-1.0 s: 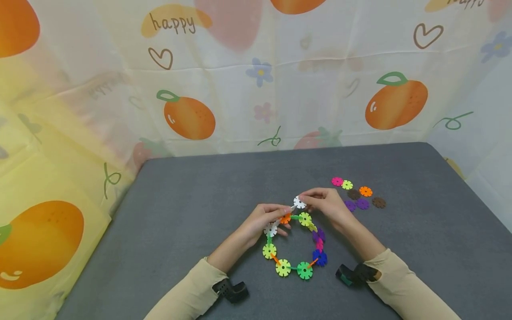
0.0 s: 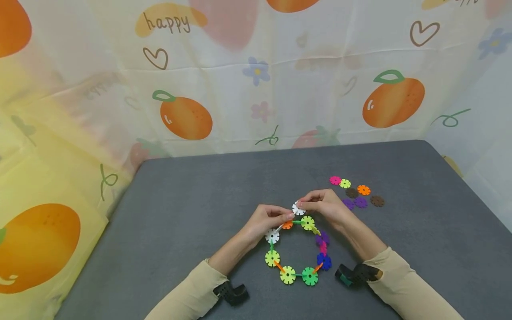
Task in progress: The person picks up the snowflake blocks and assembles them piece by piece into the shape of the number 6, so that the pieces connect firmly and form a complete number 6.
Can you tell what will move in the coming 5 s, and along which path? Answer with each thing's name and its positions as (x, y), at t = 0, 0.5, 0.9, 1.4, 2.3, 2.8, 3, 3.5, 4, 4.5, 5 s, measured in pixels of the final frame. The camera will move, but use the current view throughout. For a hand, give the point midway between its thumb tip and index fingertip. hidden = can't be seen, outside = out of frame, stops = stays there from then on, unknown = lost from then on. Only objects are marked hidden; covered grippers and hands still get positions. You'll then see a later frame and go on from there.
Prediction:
white snowflake block: (298, 208) (293, 203) (284, 206) stops
lime snowflake block: (345, 183) (345, 183) (344, 183) (344, 183) (348, 184) (324, 182) (308, 192) (294, 205) stops
left hand: (288, 214) (283, 206) (277, 205) stops
right hand: (292, 204) (300, 192) (325, 186) (335, 193) (344, 182) (322, 182) (306, 192) (293, 205) stops

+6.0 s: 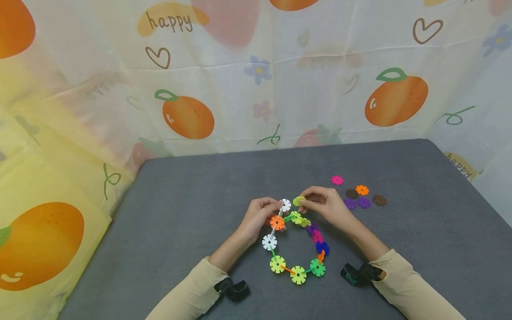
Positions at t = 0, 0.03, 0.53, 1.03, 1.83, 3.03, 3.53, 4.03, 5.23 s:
dark brown snowflake block: (352, 194) (352, 194) (352, 194) (352, 194) hidden (350, 194) (352, 194) hidden (302, 200)
right hand: (294, 201) (294, 201) (295, 203) (293, 207) (317, 184) (345, 191) (345, 194) (332, 181) (299, 197)

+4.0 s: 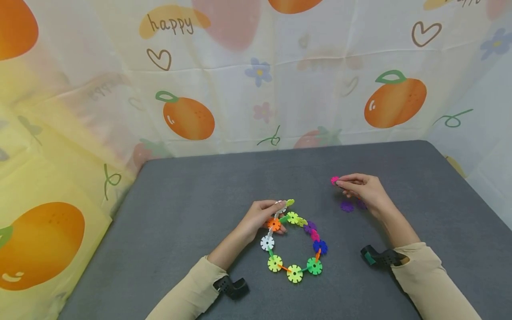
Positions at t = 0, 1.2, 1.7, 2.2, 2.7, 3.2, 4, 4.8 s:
white snowflake block: (282, 208) (283, 211) (283, 211) (283, 211) (281, 213) (282, 211) (279, 213) (274, 217)
lime snowflake block: (290, 203) (291, 205) (292, 207) (292, 206) (291, 208) (289, 206) (287, 208) (282, 210)
dark brown snowflake block: hidden (302, 201) (302, 203) (301, 203) (299, 206) (299, 203) (294, 207) (288, 211)
right hand: (331, 182) (298, 198) (298, 199) (297, 199) (293, 201) (301, 192) (335, 180) (328, 182)

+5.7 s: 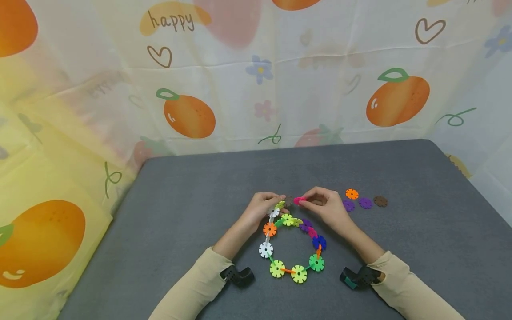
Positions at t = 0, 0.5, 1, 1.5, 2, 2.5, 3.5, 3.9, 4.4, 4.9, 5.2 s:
right hand: (295, 201) (295, 204) (294, 204) (294, 199) (300, 193) (296, 202) (293, 207) (299, 194) (339, 183) (343, 190) (343, 192)

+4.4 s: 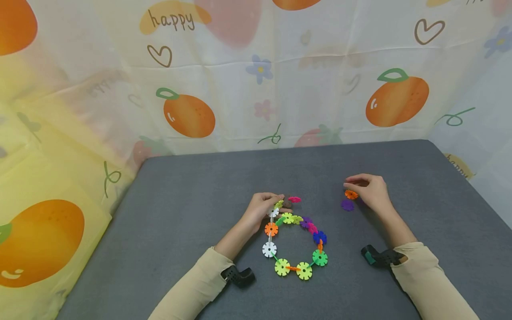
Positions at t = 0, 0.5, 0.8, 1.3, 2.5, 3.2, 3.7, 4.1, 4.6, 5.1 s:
white snowflake block: (274, 212) (274, 212) (274, 212) (273, 212) (272, 214) (273, 216) (272, 216) (270, 217) (269, 217) (266, 219)
lime snowflake block: (279, 204) (279, 204) (280, 204) (277, 206) (276, 209) (277, 211) (277, 210) (275, 209) stops
orange snowflake block: (351, 194) (351, 194) (351, 192) (331, 188) (304, 201) (302, 202) (301, 202) (299, 201) (299, 203) (294, 201)
right hand: (339, 183) (342, 189) (343, 192) (326, 184) (300, 200) (298, 201) (302, 195) (326, 184) (344, 196) (342, 205)

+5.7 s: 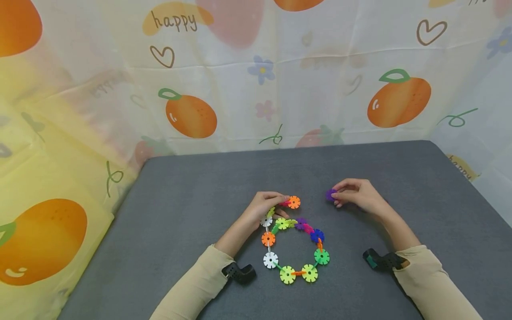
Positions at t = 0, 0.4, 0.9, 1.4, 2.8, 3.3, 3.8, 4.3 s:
multicolored snowflake block ring assembly: (294, 246) (293, 246) (294, 246) (299, 250) (301, 246) (305, 243) (305, 243) (297, 250)
purple snowflake block: (331, 196) (305, 203) (303, 203) (301, 205) (299, 203) stops
purple snowflake block: (365, 205) (365, 205) (365, 205) (365, 205) (365, 205) (363, 205) (332, 199) (312, 221)
right hand: (327, 193) (303, 204) (300, 206) (297, 209) (350, 196) (356, 204) (327, 198) (306, 218)

